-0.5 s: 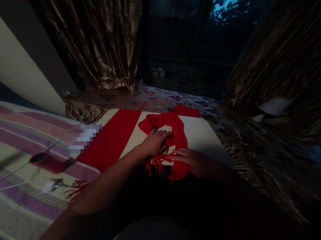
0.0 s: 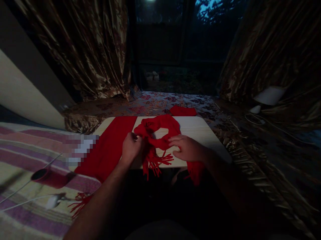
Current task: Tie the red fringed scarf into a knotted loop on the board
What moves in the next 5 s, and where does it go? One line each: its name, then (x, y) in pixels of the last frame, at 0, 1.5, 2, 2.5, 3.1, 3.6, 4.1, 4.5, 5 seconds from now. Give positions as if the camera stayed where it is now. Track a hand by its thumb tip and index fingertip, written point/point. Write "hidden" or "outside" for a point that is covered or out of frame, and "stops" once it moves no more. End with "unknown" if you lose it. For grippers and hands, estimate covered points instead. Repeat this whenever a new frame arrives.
red fringed scarf: (161, 140) (153, 128) (152, 132) (156, 135) (157, 136) (158, 139) (157, 141) (160, 139) (165, 137)
right hand: (175, 152)/(168, 147) (147, 141)/(144, 134) (149, 149)/(149, 142) (150, 133)/(149, 138) (153, 142)/(153, 142) (153, 127)/(149, 119) (161, 161)/(157, 155) (162, 136)/(166, 128) (174, 138)/(181, 131)

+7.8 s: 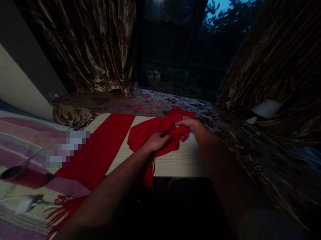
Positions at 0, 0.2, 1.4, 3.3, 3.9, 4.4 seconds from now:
red fringed scarf: (161, 133) (163, 135) (167, 142) (162, 134) (161, 138) (163, 143)
left hand: (170, 137)/(169, 138) (166, 139)/(164, 135) (153, 117)/(148, 116) (167, 127)/(169, 133) (166, 134)/(166, 134) (164, 123)/(164, 121)
right hand: (175, 126)/(174, 123) (176, 125)/(173, 121) (187, 138)/(187, 134) unknown

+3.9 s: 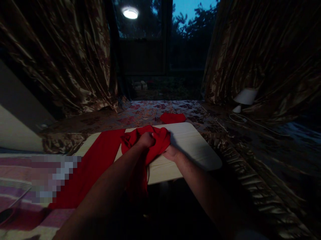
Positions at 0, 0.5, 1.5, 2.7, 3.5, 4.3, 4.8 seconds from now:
red fringed scarf: (150, 145) (153, 149) (152, 152) (153, 150) (154, 150) stops
left hand: (155, 140)/(156, 140) (150, 131)/(149, 129) (147, 150)/(141, 141) (140, 148)/(136, 138) (140, 148)/(138, 140) stops
right hand: (157, 144)/(153, 135) (166, 142)/(165, 138) (155, 153)/(152, 144) (162, 155)/(161, 156) (169, 181)/(168, 179) (169, 141)/(171, 135) (169, 140)/(171, 136)

